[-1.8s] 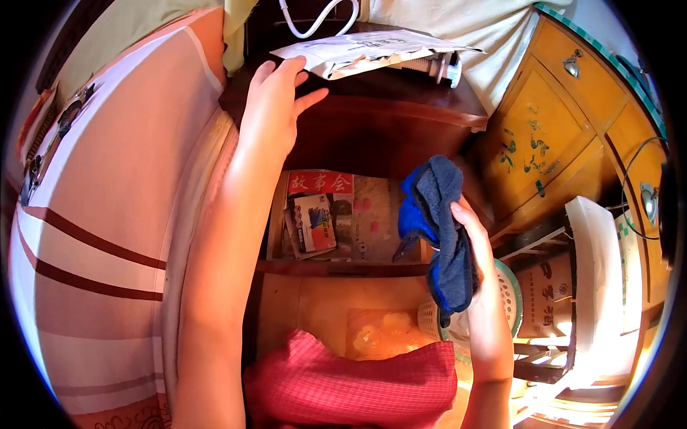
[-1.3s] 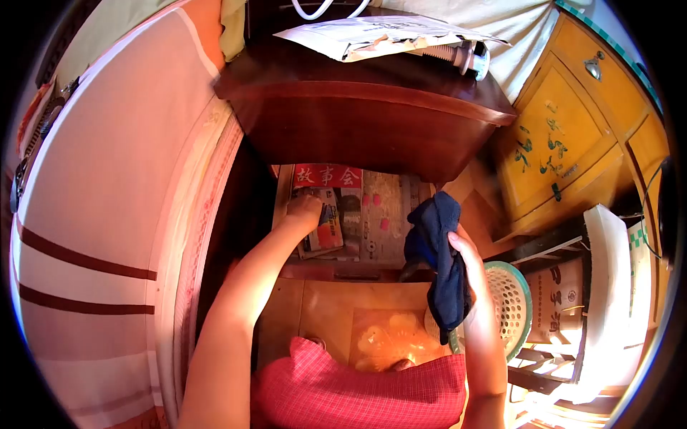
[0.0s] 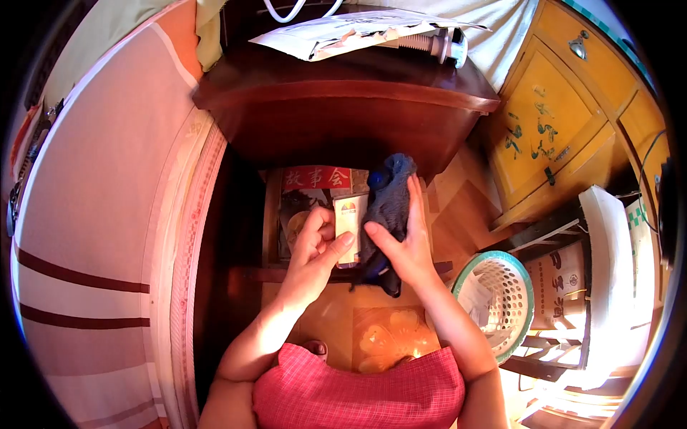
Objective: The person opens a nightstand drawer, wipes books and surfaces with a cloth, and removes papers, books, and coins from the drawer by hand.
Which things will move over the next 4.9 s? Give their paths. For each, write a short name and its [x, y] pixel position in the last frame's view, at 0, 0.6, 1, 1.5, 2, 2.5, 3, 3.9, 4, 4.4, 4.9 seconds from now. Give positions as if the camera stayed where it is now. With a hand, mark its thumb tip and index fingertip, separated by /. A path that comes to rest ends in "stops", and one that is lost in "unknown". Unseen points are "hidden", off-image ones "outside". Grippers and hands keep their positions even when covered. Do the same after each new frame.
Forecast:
blue and gray cloth: [386, 220] [384, 254] [345, 234] [334, 240] [332, 225] [373, 236] [350, 237] [361, 214] [370, 216] [425, 220] [404, 218]
small Konica photo album: [348, 227] [346, 243] [317, 231] [299, 201] [291, 196] [313, 222] [315, 210] [328, 229] [333, 232] [328, 220] [334, 210]
left hand: [351, 234]/[346, 224] [370, 327]/[320, 184] [312, 241]/[357, 210] [272, 214]/[326, 183] [288, 204]/[326, 180] [252, 197]/[320, 168] [285, 203]/[341, 193] [292, 215]/[325, 194] [300, 216]/[336, 197] [259, 203]/[298, 174] [279, 207]/[292, 169]
right hand: [367, 226]/[409, 174] [381, 221]/[377, 211] [341, 247]/[346, 199] [339, 286]/[332, 247] [329, 240]/[331, 195] [373, 225]/[369, 203] [371, 276]/[351, 244] [368, 220]/[380, 189] [377, 215]/[388, 189] [444, 190]/[433, 183] [391, 220]/[400, 206]

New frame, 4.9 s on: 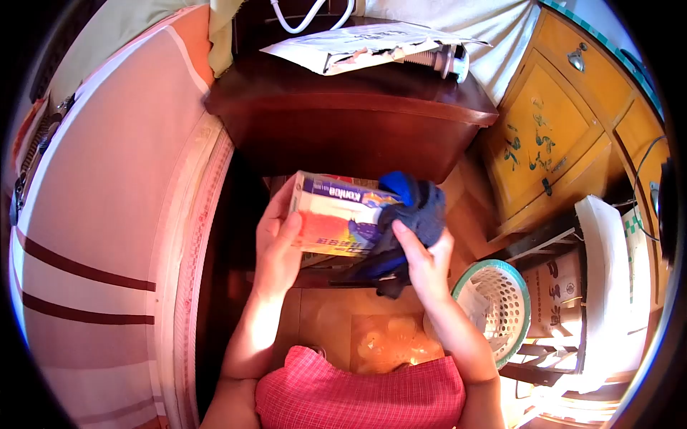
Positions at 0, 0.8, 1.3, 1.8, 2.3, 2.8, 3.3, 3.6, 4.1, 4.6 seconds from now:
blue and gray cloth: [406, 225] [412, 213] [407, 241] [406, 245] [409, 246] [357, 236] [391, 231] [407, 220] [314, 257] [381, 246]
small Konica photo album: [339, 217] [223, 80] [233, 85] stops
small yellow booklet: [301, 238] [301, 238] [301, 238] [312, 241] [311, 233] [334, 235] [358, 264] [342, 251] [333, 224] [321, 236]
left hand: [288, 212]/[300, 176] [227, 105]/[239, 84] [271, 179]/[261, 176] [304, 228]/[301, 198] [308, 219]/[310, 210] [340, 252]/[338, 228] [308, 230]/[365, 234] [299, 228]/[360, 226] [275, 227]/[327, 209] [271, 227]/[321, 206]
right hand: [394, 227]/[402, 214] [420, 200]/[420, 184] [420, 209]/[407, 209] [420, 214]/[408, 217] [425, 211]/[413, 218] [356, 229]/[379, 195] [384, 218]/[388, 205] [394, 221]/[416, 187] [317, 282]/[326, 247] [386, 229]/[388, 221]

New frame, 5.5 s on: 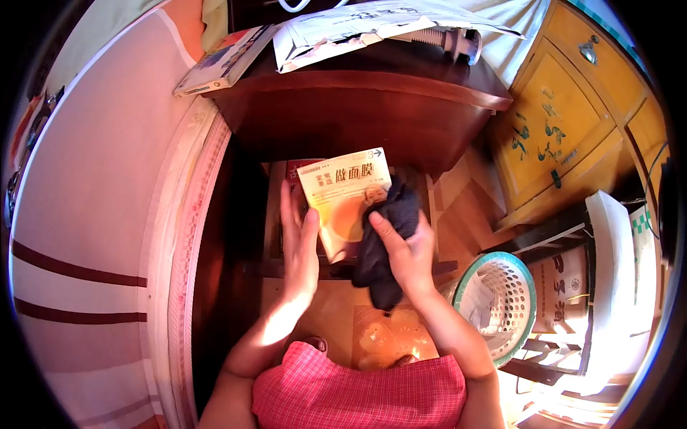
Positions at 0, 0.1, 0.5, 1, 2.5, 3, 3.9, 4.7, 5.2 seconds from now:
blue and gray cloth: [386, 238] [389, 213] [385, 242] [365, 235] [443, 250] [446, 248] [449, 243] stops
small yellow booklet: [346, 204] [340, 201] [308, 209] [322, 221] [256, 49] stops
small pink clips: [368, 197] [368, 197] [368, 197] [368, 197] [368, 197] [383, 192] [383, 200] [394, 218] [405, 239]
left hand: [311, 208]/[286, 183] [326, 231]/[303, 187] [268, 204]/[289, 169] [289, 241]/[328, 193] [344, 224]/[353, 220] [367, 213]/[369, 204] [369, 197]/[370, 192] [392, 223]/[391, 215] [402, 242]/[408, 238]
right hand: [374, 218]/[384, 209] [377, 224]/[395, 208] [372, 243]/[377, 230] [365, 205]/[360, 190] [453, 215]/[454, 204] [458, 216]/[458, 206] [459, 215]/[459, 205] [465, 216]/[466, 206] [465, 217]/[467, 207]

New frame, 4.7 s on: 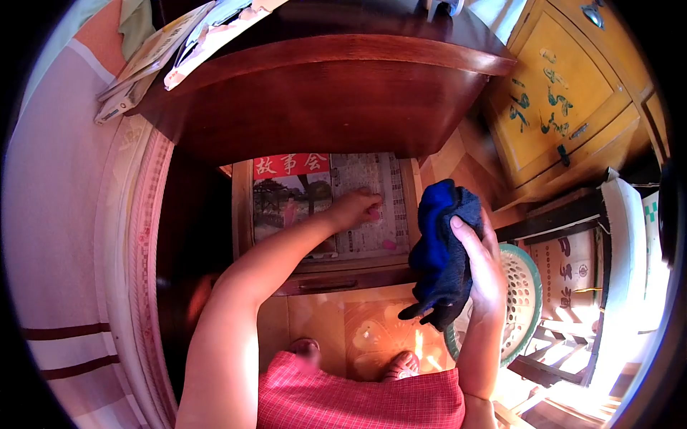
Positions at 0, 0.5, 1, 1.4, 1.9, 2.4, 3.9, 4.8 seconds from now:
blue and gray cloth: [444, 252] [444, 252] [437, 259] [390, 253] [406, 256] [407, 250] [220, 284] [228, 311]
red Gushihui story magazine: [292, 201] [292, 201] [292, 201] [292, 201] [292, 201] [292, 201] [285, 207] [371, 286]
small pink clips: [374, 214] [388, 237] [388, 240] [117, 11] [220, 0] [206, 9] stops
stack of thin white magazines: hidden hidden hidden hidden hidden hidden [295, 256] [353, 351]
left hand: [375, 215]/[373, 205] [388, 236]/[394, 231] [391, 245]/[392, 243] outside outside outside [211, 293]/[193, 251] [199, 280]/[189, 246]
right hand: [457, 217]/[459, 199] [457, 218]/[461, 200] [457, 224]/[451, 204] [385, 227]/[389, 192] [402, 223]/[405, 185] [423, 197]/[411, 181] [311, 225]/[316, 216] [424, 311]/[419, 279]

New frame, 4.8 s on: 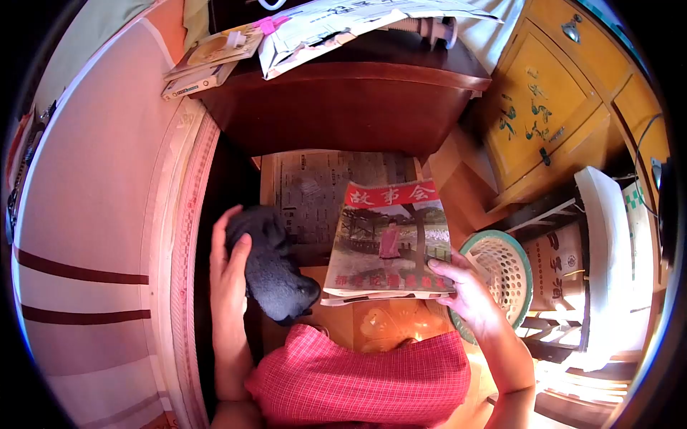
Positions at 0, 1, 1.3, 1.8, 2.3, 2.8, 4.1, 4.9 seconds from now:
blue and gray cloth: [269, 265] [402, 236] [402, 235] [386, 234] [364, 189] [337, 231] [430, 231] [339, 187]
red Gushihui story magazine: [391, 238] [374, 234] [367, 232] [368, 228] [380, 232] [376, 212] [357, 235] [381, 243]
stack of thin white magazines: [376, 297] [388, 286] stops
left hand: [249, 236]/[241, 209] [366, 192]/[358, 164] [348, 232]/[333, 219] [349, 232]/[365, 204] [342, 271]/[347, 213] [304, 216]/[340, 210] [335, 262]/[326, 215] [348, 287]/[333, 227]
right hand: [431, 264]/[424, 245] [407, 240]/[417, 203] [407, 237]/[415, 204] [394, 233]/[396, 208] [363, 194]/[362, 166] [349, 265]/[335, 231] [431, 235]/[424, 202] [330, 213]/[327, 184]

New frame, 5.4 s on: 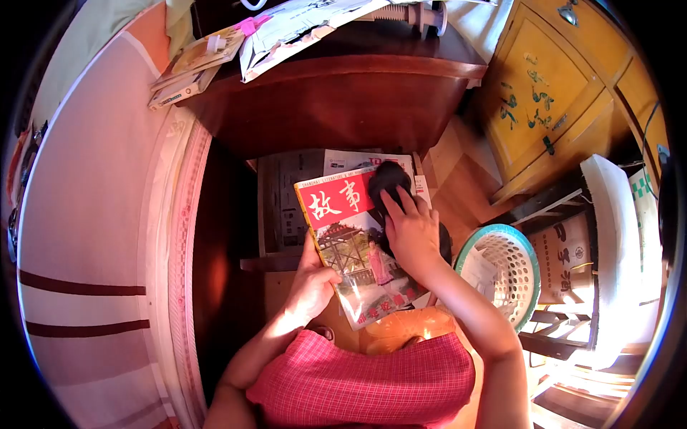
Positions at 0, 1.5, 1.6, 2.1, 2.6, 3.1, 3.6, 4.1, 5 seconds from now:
blue and gray cloth: [395, 195] [452, 218] [448, 225] [445, 261] [472, 288] [499, 219] [258, 227] [294, 222] [404, 89]
red Gushihui story magazine: [362, 245] [356, 242] [346, 240] [363, 199] [353, 199] [313, 227] [221, 282] hidden outside
left hand: [339, 276]/[325, 219] [321, 264]/[309, 213] [313, 256]/[301, 206] [298, 203]/[306, 186] [285, 218]/[329, 199] [315, 266]/[324, 222] [246, 335]/[266, 260] unknown
right hand: [389, 220]/[386, 193] [458, 203]/[453, 171] [460, 218]/[444, 190] [433, 223]/[435, 200] [469, 193]/[443, 198] [501, 186]/[503, 149] [320, 287]/[226, 272] [311, 340]/[249, 261] outside

